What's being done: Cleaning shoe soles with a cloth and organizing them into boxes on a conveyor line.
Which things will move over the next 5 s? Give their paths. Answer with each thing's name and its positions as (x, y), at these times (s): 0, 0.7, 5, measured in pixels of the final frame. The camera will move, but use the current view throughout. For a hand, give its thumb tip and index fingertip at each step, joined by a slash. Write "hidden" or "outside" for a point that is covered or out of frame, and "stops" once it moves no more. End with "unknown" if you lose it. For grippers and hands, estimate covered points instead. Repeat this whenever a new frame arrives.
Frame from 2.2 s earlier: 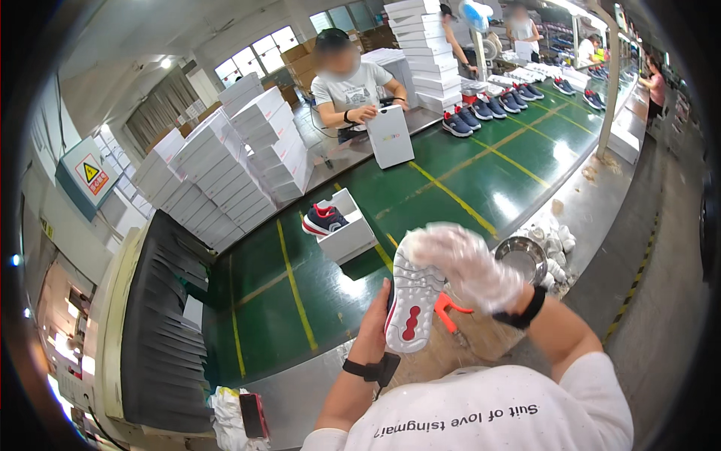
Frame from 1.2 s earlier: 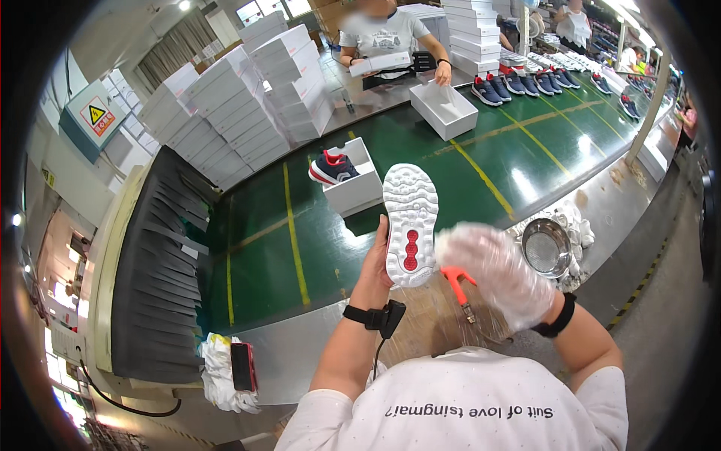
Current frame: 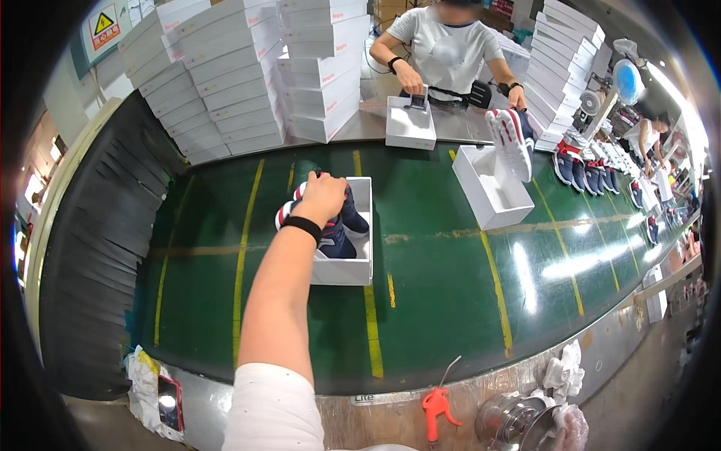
navy sneaker with white sole: (327, 237) (327, 234) (271, 230)
left hand: (340, 201)/(339, 192) (321, 210)/(323, 210) unknown
right hand: (563, 425)/(566, 412) (542, 430)/(546, 418) unknown

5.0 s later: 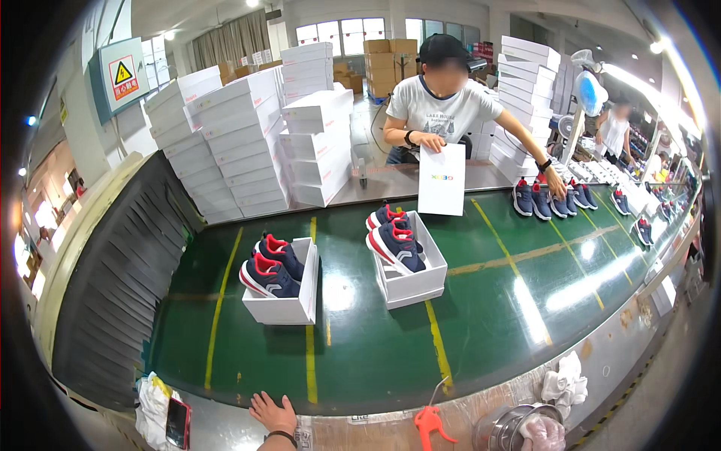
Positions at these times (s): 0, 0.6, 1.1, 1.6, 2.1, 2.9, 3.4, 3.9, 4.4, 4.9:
navy sneaker with white sole: (281, 255) (281, 255) (281, 255) (281, 255) (281, 255) (281, 255) (270, 260) (250, 261) stops
navy sneaker with white sole: (268, 277) (268, 277) (268, 277) (268, 277) (268, 277) (268, 277) (262, 283) (240, 285) stops
open white shoebox: (284, 291) (284, 291) (284, 291) (284, 291) (284, 291) (284, 291) (277, 295) (259, 299) stops
navy sneaker with white sole: (395, 247) (395, 247) (395, 247) (395, 247) (395, 247) (395, 247) (395, 247) (385, 258) (378, 258) (395, 330)

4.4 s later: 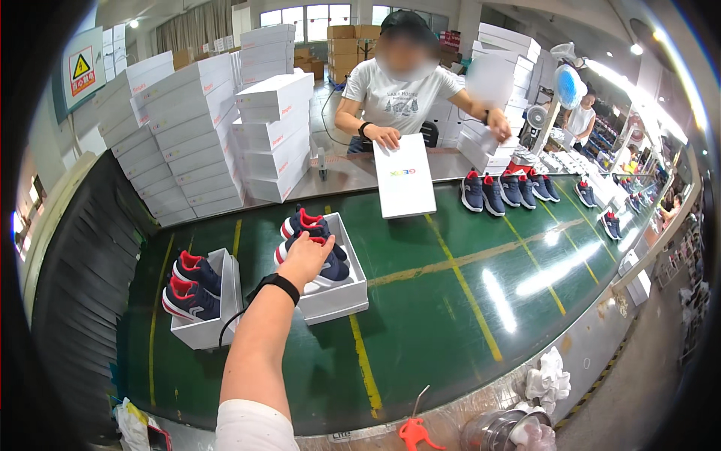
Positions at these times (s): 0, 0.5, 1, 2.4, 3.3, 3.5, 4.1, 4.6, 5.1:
small white cleaning cloth: hidden hidden (530, 423) outside outside outside outside (387, 444) (398, 427)
navy sneaker with white sole: (321, 263) (339, 344) (383, 390) (377, 416) (363, 428) (372, 439) (353, 420) (263, 282) (257, 295)
navy sneaker with white sole: (304, 225) (304, 225) (304, 225) (304, 225) (304, 225) (304, 225) (304, 225) (304, 225) (285, 255)
left hand: (313, 266)/(330, 237) (316, 342)/(322, 339) (361, 398)/(385, 390) (344, 433)/(357, 422) (339, 433)/(363, 421) (343, 444)/(369, 433) (321, 422)/(339, 414) (255, 285)/(245, 265) (276, 245)/(273, 235)
right hand: (527, 442)/(531, 423) (531, 438)/(533, 423) (526, 440)/(534, 421) outside outside outside/(436, 443) outside outside/(392, 447) (413, 434)/(400, 426)

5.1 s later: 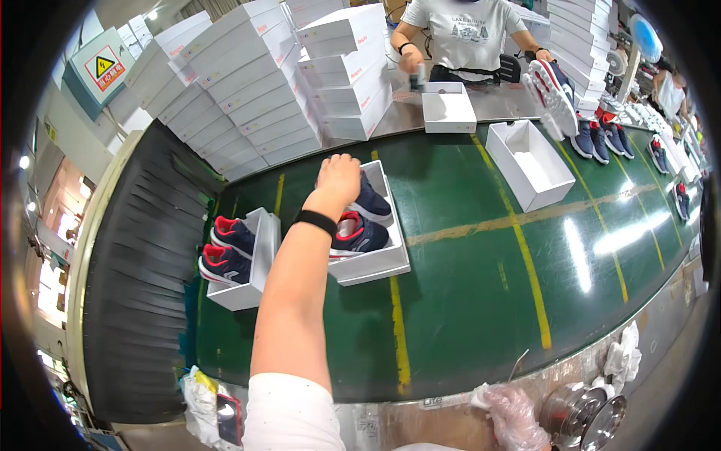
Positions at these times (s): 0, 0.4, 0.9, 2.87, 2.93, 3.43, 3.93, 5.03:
small white cleaning cloth: (480, 397) (479, 395) (531, 409) outside (580, 445) outside outside (493, 382)
navy sneaker with white sole: (366, 196) (349, 189) (432, 284) (506, 412) (511, 411) (441, 407) (411, 373) (302, 217)
left hand: (355, 186)/(351, 175) (335, 181)/(332, 175) (380, 279)/(407, 276) (482, 410)/(510, 398) (488, 409)/(512, 398) (410, 408)/(433, 393) (378, 373)/(405, 367) (400, 191)/(404, 167)
right hand: (493, 406)/(484, 397) (496, 403)/(487, 393) (546, 425)/(547, 422) outside outside outside outside (502, 397)/(497, 386)

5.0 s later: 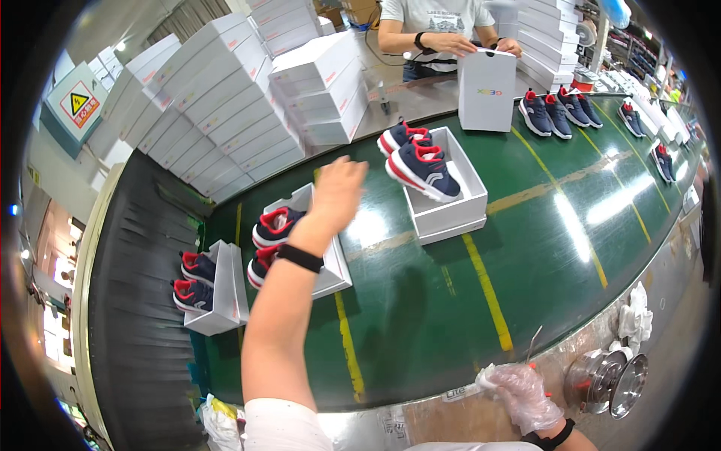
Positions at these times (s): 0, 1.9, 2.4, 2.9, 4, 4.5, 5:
small white cleaning cloth: (487, 378) (448, 416) (456, 447) (468, 441) (498, 357) (506, 366) (442, 424)
navy sneaker with white sole: (422, 171) (424, 430) (461, 400) (451, 356) (367, 238) stops
navy sneaker with white sole: (404, 139) (404, 139) (404, 139) (404, 139) (381, 168) (420, 182) (443, 408)
left hand: (363, 192)/(364, 168) (400, 428)/(416, 423) (429, 403)/(447, 397) (417, 364)/(437, 353) (377, 177)/(375, 172) (394, 197)/(374, 196) (411, 404)/(424, 405)
right hand: (499, 392)/(491, 382) (459, 426)/(451, 423) outside (491, 450)/outside (514, 363)/(505, 358) (516, 376)/(514, 370) (457, 441)/(445, 438)

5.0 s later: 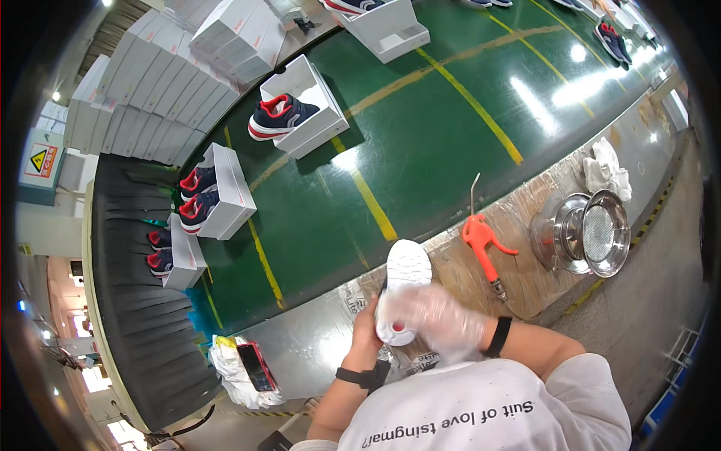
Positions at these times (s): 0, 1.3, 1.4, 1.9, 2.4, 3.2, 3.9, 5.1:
small white cleaning cloth: (389, 304) (383, 331) (419, 329) (385, 292) (457, 246) (462, 231) (394, 277) (409, 229)
navy sneaker with white sole: (403, 292) (406, 254) (384, 248) (322, 179) (259, 98) (264, 119) stops
navy sneaker with white sole: (351, 6) (351, 6) (351, 6) (351, 6) (351, 6) (347, 37) (413, 280) (431, 261)
left hand: (374, 293)/(391, 294) (369, 261)/(388, 256) (352, 252)/(373, 246) (287, 187)/(310, 184) (262, 101)/(254, 100) (349, 60)/(346, 50) (383, 274)/(400, 279) (384, 233)/(410, 233)
right hand: (412, 326)/(394, 321) (420, 346)/(384, 337) (450, 338)/(419, 334) (410, 299)/(392, 290) (466, 255)/(459, 243) (478, 239)/(473, 226) (408, 288)/(399, 282) (424, 258)/(411, 247)

